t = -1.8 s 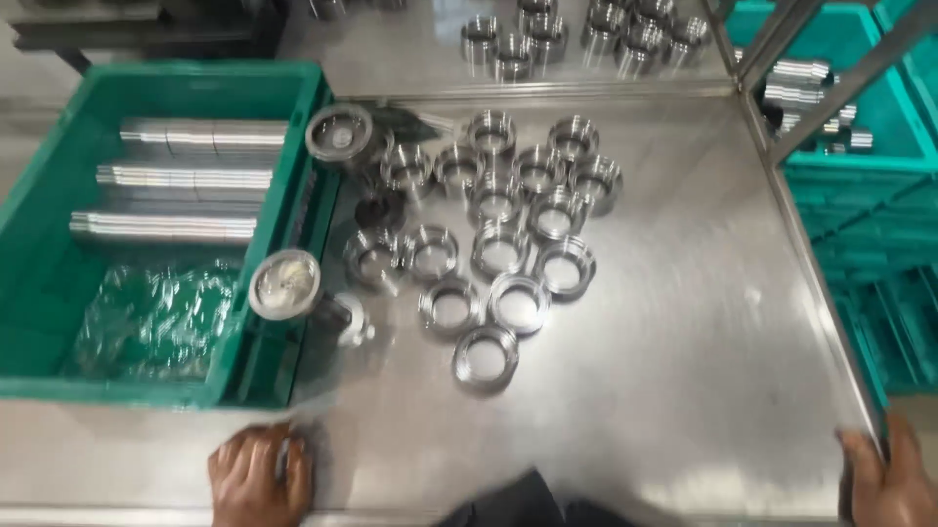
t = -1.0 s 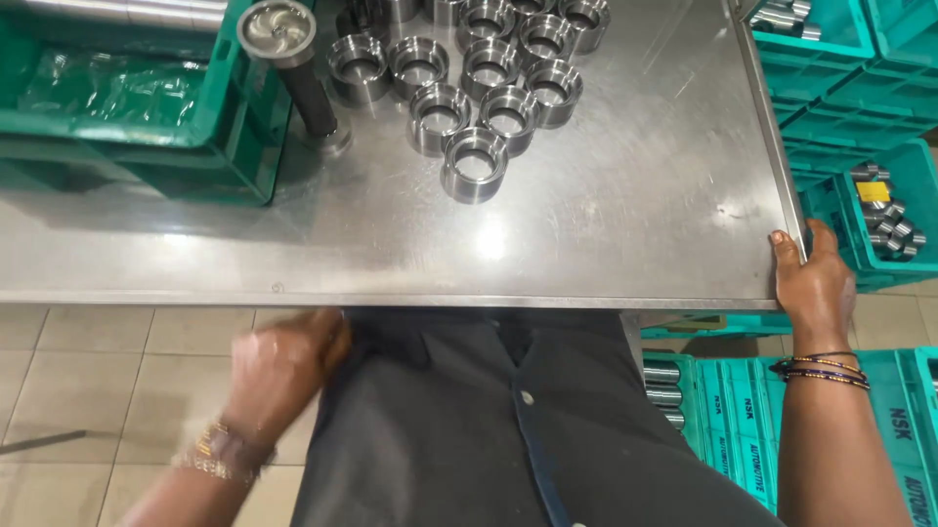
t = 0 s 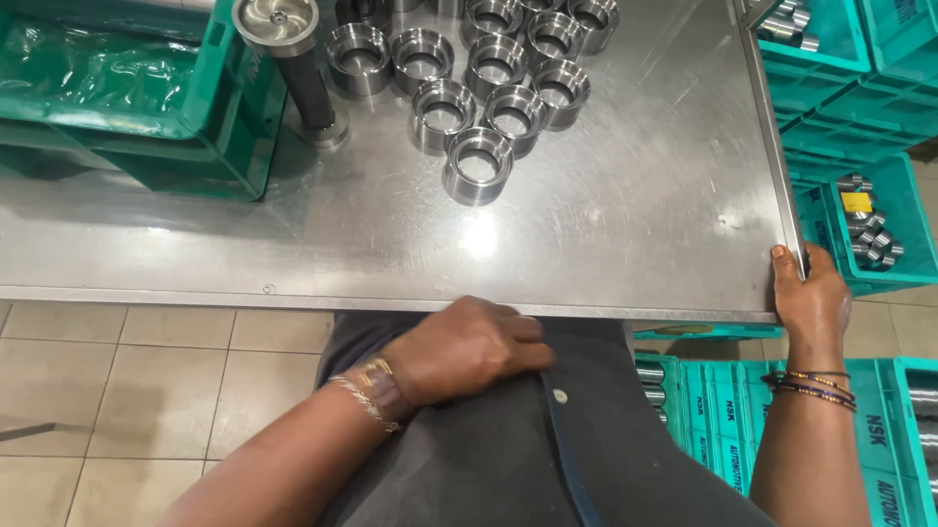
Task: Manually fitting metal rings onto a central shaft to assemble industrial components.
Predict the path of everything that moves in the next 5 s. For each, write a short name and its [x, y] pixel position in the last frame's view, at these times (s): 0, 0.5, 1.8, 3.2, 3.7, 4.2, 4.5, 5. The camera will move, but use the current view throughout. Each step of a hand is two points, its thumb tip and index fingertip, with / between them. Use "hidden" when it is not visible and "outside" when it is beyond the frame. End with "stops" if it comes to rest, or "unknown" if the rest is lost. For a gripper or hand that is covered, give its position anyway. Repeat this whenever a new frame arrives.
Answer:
double-ended gauge with dark handle: [362, 9] [362, 9] outside [421, 163] [422, 169] [397, 106] [381, 78] [420, 48]
machined steel ring: [478, 164] [478, 164] [512, 148] [530, 92] [516, 105] [577, 73] [507, 134] [534, 69]
left hand: [525, 363]/[546, 356] [428, 367]/[472, 350] outside [479, 144]/[476, 115] [470, 149]/[471, 132] [434, 85]/[446, 43] [396, 0]/outside outside
right hand: [778, 250]/[802, 247] [897, 281]/[797, 154] [495, 181]/[501, 121] [517, 158]/[521, 74] [497, 167]/[502, 94] [540, 130]/[560, 51] [499, 153]/[500, 106] [499, 136]/[532, 62]

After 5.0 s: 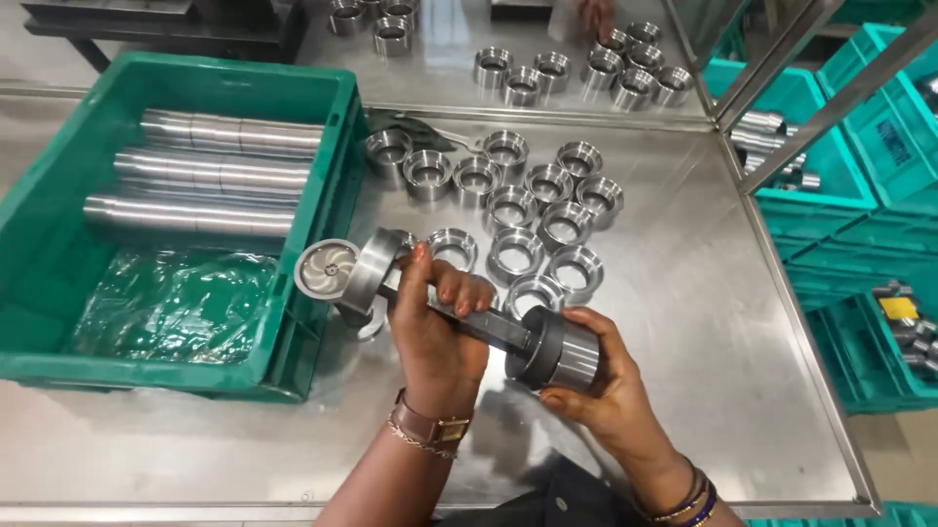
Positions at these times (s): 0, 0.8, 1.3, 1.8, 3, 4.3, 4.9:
double-ended gauge with dark handle: [457, 312] [447, 324] [476, 335] [478, 369] [455, 330] [444, 325] [475, 343]
machined steel ring: [569, 356] [688, 280] [698, 175] stops
machined steel ring: [573, 274] [573, 274] [661, 339] [604, 363] [613, 344] [688, 198] [673, 204]
machined steel ring: [598, 201] [598, 201] [598, 201] [598, 201] [598, 201] [598, 201] [648, 289]
left hand: [415, 251]/[429, 269] [466, 319]/[467, 323] [513, 349]/[514, 313] [526, 383]/[524, 341] [476, 309]/[469, 298] [473, 321]/[471, 311] [521, 356]/[513, 317]
right hand: [541, 400]/[562, 315] [665, 296]/[697, 248] [631, 385]/[651, 320] [593, 417]/[585, 342] [599, 400]/[608, 315] [665, 222]/[694, 179] [628, 335]/[645, 275]

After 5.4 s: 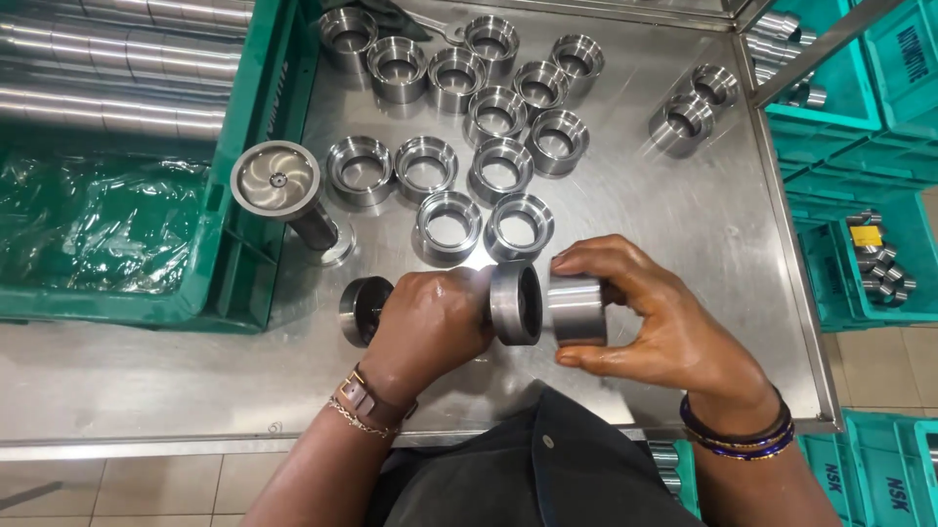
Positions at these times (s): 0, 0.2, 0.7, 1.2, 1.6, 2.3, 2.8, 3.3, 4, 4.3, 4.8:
double-ended gauge with dark handle: [440, 307] [437, 311] [437, 314] [446, 321] [412, 273] [414, 274] [437, 290] [447, 302] [437, 318] stops
machined steel ring: [577, 309] [554, 312] [543, 320] [554, 330] [564, 315] [624, 249] [697, 165] stops
machined steel ring: [557, 141] [557, 141] [557, 141] [557, 141] [557, 141] [557, 141] [557, 141] [617, 278] [557, 322] [554, 326] [552, 328]
left hand: [488, 315]/[484, 290] [491, 315]/[488, 288] [492, 323]/[498, 282] [495, 329]/[499, 292] [392, 219]/[395, 229] [397, 239]/[401, 249] [472, 290]/[464, 264] [498, 309]/[497, 273] [506, 330]/[490, 301] [497, 331]/[497, 291] [493, 328]/[499, 294]
right hand: [565, 359]/[560, 265] [540, 369]/[534, 276] [520, 374]/[519, 282] [547, 386]/[553, 289] [545, 363]/[557, 269] [599, 278]/[627, 205] [558, 179]/[572, 134] [598, 309]/[614, 242] [541, 380]/[538, 286] [537, 384]/[533, 291] [536, 386]/[530, 295]

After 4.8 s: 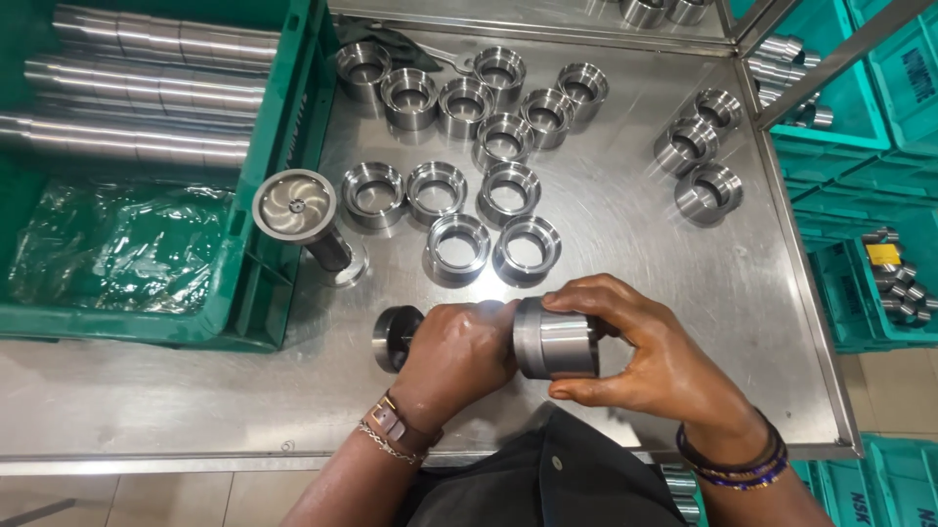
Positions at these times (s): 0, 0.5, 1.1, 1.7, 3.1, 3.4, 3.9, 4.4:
double-ended gauge with dark handle: [459, 338] [451, 335] [451, 342] [444, 350] [401, 289] [411, 296] [463, 306] [439, 292]
machined steel ring: [567, 343] [658, 342] [560, 345] [540, 354] [648, 222] [653, 173] stops
machined steel ring: [526, 249] [526, 249] [526, 249] [526, 249] [526, 249] [526, 249] [586, 297] [589, 301]
left hand: [510, 343]/[516, 310] [496, 344]/[499, 320] [506, 348]/[506, 320] [496, 348]/[502, 323] [400, 254]/[402, 277] [456, 304]/[455, 280] [510, 322]/[502, 281] [470, 306]/[464, 275]
right hand: [553, 399]/[546, 310] [637, 396]/[645, 302] [550, 404]/[538, 318] [538, 403]/[534, 318] [622, 252]/[657, 193] [575, 247]/[595, 209] [575, 323]/[580, 254] [661, 188]/[693, 128]

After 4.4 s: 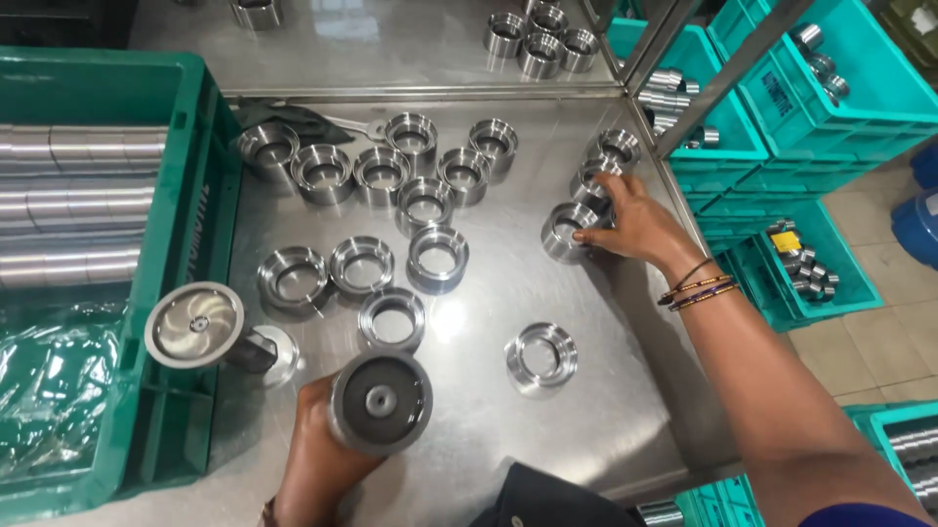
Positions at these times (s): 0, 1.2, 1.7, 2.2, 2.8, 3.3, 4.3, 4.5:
double-ended gauge with dark handle: [369, 407] hidden hidden [325, 412] [392, 416] [395, 430] [402, 439] [365, 427]
machined steel ring: [616, 149] [589, 98] [566, 11] [568, 3] stops
machined steel ring: [595, 184] [548, 107] [512, 25] [533, 9] stops
machined steel ring: [627, 222] hidden hidden [563, 43] stops
machined steel ring: [569, 231] [572, 151] [531, 58] [523, 50] stops
machined steel ring: [541, 359] [541, 359] [541, 359] [541, 359] [550, 353] [510, 382] [511, 411] [648, 346]
right hand: [583, 239]/[600, 179] [570, 141]/[557, 116] [526, 54]/[523, 26] [535, 293]/[514, 248] [557, 423]/[535, 347] [512, 468]/[483, 379] [513, 480]/[484, 392] [606, 434]/[601, 339]

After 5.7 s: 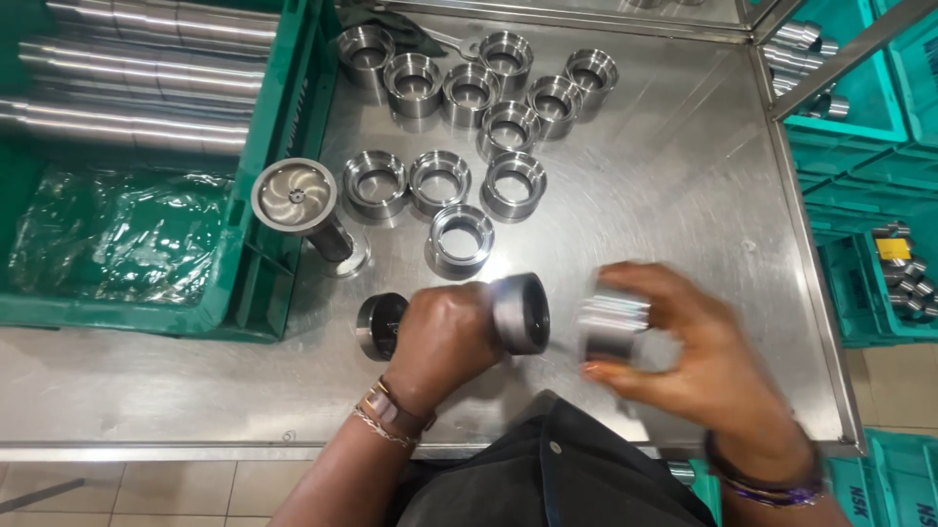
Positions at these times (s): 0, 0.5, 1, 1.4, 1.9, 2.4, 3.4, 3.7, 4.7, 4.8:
double-ended gauge with dark handle: [454, 321] [428, 292] [412, 295] [419, 302] [436, 309] [451, 321] [457, 330] stops
machined steel ring: [616, 325] [555, 321] [594, 286] [685, 156] stops
machined steel ring: [513, 184] [513, 184] [513, 184] [513, 184] [612, 293] [580, 309] [564, 333] [576, 342] [575, 332] [575, 332]
left hand: [502, 325]/[505, 293] [376, 233]/[389, 261] [410, 253]/[411, 272] [461, 305]/[463, 287] [488, 324]/[471, 298] [509, 330]/[498, 308] [514, 338]/[512, 321] [518, 343]/[526, 321] [515, 341]/[523, 312] [513, 342]/[522, 313]
right hand: [580, 383]/[585, 292] [535, 373]/[543, 278] [573, 334]/[584, 244] [576, 196]/[593, 149] [590, 326]/[608, 251] [577, 366]/[575, 273] [557, 394]/[547, 300] [566, 401]/[559, 310] [561, 395]/[551, 307] [560, 394]/[550, 308]

